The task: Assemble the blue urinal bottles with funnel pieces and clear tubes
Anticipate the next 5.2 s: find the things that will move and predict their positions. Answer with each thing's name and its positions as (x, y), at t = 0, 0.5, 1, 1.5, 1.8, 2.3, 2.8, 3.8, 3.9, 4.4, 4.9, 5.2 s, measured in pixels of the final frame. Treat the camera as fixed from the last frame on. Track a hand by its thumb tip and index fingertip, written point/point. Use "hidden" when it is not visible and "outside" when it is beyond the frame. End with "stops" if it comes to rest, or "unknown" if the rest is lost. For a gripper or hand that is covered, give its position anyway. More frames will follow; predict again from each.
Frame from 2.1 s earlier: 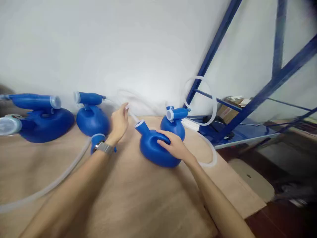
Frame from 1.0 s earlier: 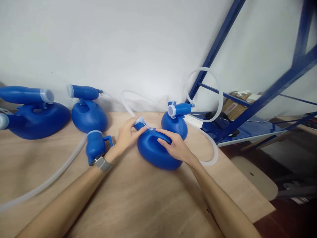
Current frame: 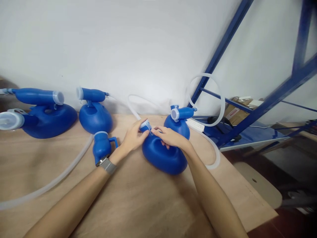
blue urinal bottle: (163, 153) (163, 153) (164, 153) (143, 139) (136, 136) (134, 139) stops
blue funnel piece with handle: (102, 147) (102, 147) (102, 147) (102, 147) (102, 147) (96, 153) (85, 96) hidden hidden hidden (128, 111) (131, 118)
clear tube with connector: (132, 106) (132, 106) (131, 105) (139, 107) (136, 101) (171, 113) (165, 121) (176, 120) (176, 119) (172, 125) (177, 123) (183, 135)
left hand: (148, 130)/(147, 119) (153, 130)/(148, 118) (150, 126)/(148, 118) (131, 117)/(126, 112) (125, 114)/(113, 111) (116, 147)/(114, 137) (85, 83)/(81, 79) (132, 123)/(115, 99) (132, 119)/(113, 100) (136, 115)/(117, 102) (142, 111)/(120, 97) (152, 135)/(123, 95)
right hand: (150, 129)/(152, 133) (152, 131)/(151, 133) (153, 131)/(150, 132) (167, 147)/(161, 138) (166, 146)/(158, 138) (171, 126)/(166, 120) (162, 122)/(155, 114) (168, 125)/(165, 117) (167, 122)/(165, 117) (165, 128)/(158, 120) (167, 126)/(160, 119) (169, 135)/(161, 135)

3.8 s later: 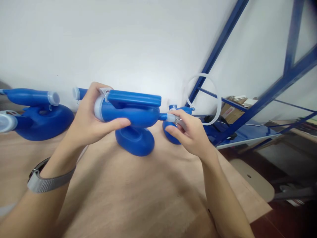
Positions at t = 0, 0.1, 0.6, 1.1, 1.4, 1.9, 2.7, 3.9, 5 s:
clear tube with connector: (175, 120) (175, 119) (169, 125) (167, 123) hidden hidden (219, 142) (194, 126) (195, 126)
left hand: (132, 124)/(114, 99) (131, 120)/(112, 101) (135, 116)/(116, 102) (142, 112)/(119, 98) (153, 136)/(123, 96) (137, 119)/(119, 94) (137, 102)/(121, 104) (131, 96)/(117, 100) (136, 103)/(120, 97)
right hand: (167, 125)/(164, 117) (166, 122)/(164, 117) (165, 128)/(157, 120) (166, 126)/(160, 120) (169, 135)/(161, 135) (168, 127)/(163, 119) (162, 129)/(157, 122) (165, 117)/(158, 125) (161, 115)/(156, 124)

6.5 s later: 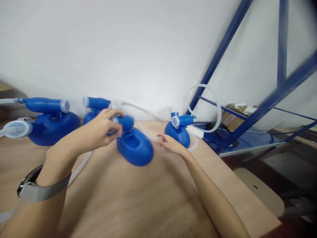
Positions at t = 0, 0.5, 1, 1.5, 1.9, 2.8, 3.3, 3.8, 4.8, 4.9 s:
blue urinal bottle: (135, 147) (135, 147) (135, 147) (135, 147) (135, 147) (135, 147) (136, 145) (136, 144) (147, 133) (147, 133)
blue funnel piece with handle: (123, 123) (132, 127) (134, 130) (134, 130) (128, 125) (104, 109) (130, 124) (132, 120) (141, 115) (141, 115)
clear tube with connector: (147, 134) (163, 126) (175, 154) (175, 154) (175, 154) (167, 142) (174, 136) (173, 152) stops
blue urinal bottle with funnel and looped tube: (178, 134) (178, 134) (178, 136) (185, 131) (204, 139) (190, 139) (194, 141) stops
blue urinal bottle: (91, 118) (91, 118) (91, 118) (91, 118) (91, 118) (91, 118) (91, 118) (91, 118) (101, 165) (86, 188)
blue funnel piece with handle: (98, 103) (98, 103) (98, 103) (98, 103) (98, 103) (98, 103) (98, 103) (98, 103) (107, 126) (103, 131)
translucent funnel lid with strap: (85, 102) (85, 102) (85, 102) (85, 102) (85, 102) (85, 102) (85, 102) (85, 102) (95, 130) (90, 135)
left hand: (119, 132)/(119, 139) (132, 140)/(133, 141) (132, 141)/(131, 143) (131, 140)/(132, 143) (125, 131)/(124, 135) (104, 118)/(104, 123) (120, 139)/(120, 145) (130, 129)/(136, 127) (119, 160)/(131, 145) (111, 173)/(129, 155)
right hand: (155, 140)/(156, 136) (177, 136)/(174, 133) (177, 136)/(181, 137) (190, 122)/(190, 127) (206, 127)/(207, 131) (189, 136)/(195, 137) (134, 147)/(140, 131) (135, 147)/(140, 134) (123, 139)/(127, 120) (113, 149)/(115, 123)

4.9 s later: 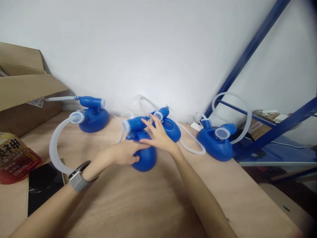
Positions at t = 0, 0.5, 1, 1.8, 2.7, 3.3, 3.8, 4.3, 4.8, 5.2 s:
blue urinal bottle: (143, 152) (133, 154) (129, 153) (131, 154) (133, 159) (129, 158) (133, 159) (137, 156) stops
blue funnel piece with handle: (137, 124) (131, 125) (128, 125) (132, 125) (130, 130) (128, 129) (119, 129) (121, 123) (109, 114) (110, 115)
clear tube with connector: (127, 114) (123, 113) (121, 113) (121, 113) (121, 113) (121, 113) (121, 113) (131, 113) (141, 112) (143, 112)
translucent funnel lid with strap: (126, 126) (118, 124) (118, 125) (101, 141) stops
translucent white ring: hidden hidden hidden (122, 124) (115, 129) (106, 128) hidden hidden hidden hidden
left hand: (137, 158)/(150, 147) (123, 123)/(118, 126) (118, 126)/(120, 125) (109, 133)/(104, 135) (120, 134)/(111, 126) (110, 133)/(109, 132) (126, 152)/(133, 136) (124, 128)/(121, 111) (100, 109)/(96, 106) (106, 118)/(100, 108)
right hand: (139, 140)/(141, 119) (124, 134)/(133, 118) (122, 132)/(130, 120) (130, 132)/(134, 118) (130, 138)/(129, 122) (129, 138)/(127, 121) (117, 140)/(117, 121) (118, 133)/(120, 112) (138, 108)/(130, 117) (142, 106)/(140, 117)

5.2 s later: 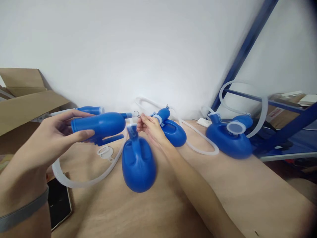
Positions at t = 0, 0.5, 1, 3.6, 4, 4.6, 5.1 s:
blue urinal bottle: (139, 164) (139, 164) (139, 164) (143, 162) (150, 166) (160, 156) (169, 155)
blue funnel piece with handle: (101, 126) (137, 148) (142, 136) (81, 169) stops
clear tube with connector: (140, 116) (156, 125) (160, 111) hidden (163, 190) (182, 187) (192, 187)
translucent bottle neck cap: (132, 126) (132, 126) (132, 126) (134, 127) (135, 129) (135, 133) (144, 141)
left hand: (99, 129)/(93, 119) (135, 161)/(135, 136) (135, 131)/(130, 145) (135, 134)/(136, 132) (142, 136)/(141, 138) (128, 117)/(126, 127) (139, 130)/(138, 133)
right hand: (138, 110)/(138, 122) (155, 108)/(157, 118) (168, 106)/(164, 113) unknown

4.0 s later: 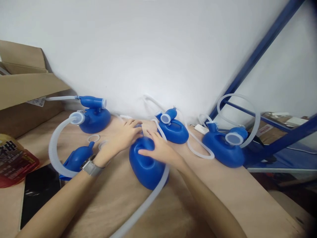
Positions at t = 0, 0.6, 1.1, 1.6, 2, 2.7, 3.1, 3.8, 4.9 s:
blue urinal bottle: (148, 163) (158, 155) (167, 156) stops
clear tube with connector: (158, 188) (178, 186) (187, 187) (179, 189) stops
translucent bottle neck cap: (136, 126) (137, 130) (144, 138) (145, 142) (144, 140) (144, 140) (142, 139) (135, 132) (133, 134)
left hand: (143, 134)/(142, 136) (132, 112)/(128, 122) (141, 127)/(139, 130) (151, 140)/(141, 146) (149, 141)/(140, 146) (148, 143)/(139, 146) (146, 142)/(138, 146) (141, 132)/(131, 136) unknown
right hand: (140, 150)/(143, 132) (154, 149)/(144, 136) (156, 150)/(151, 140) (149, 154)/(150, 147) (149, 153)/(151, 147) (150, 152)/(150, 146) (150, 151)/(151, 146) (151, 152)/(149, 145) (150, 148)/(150, 139)

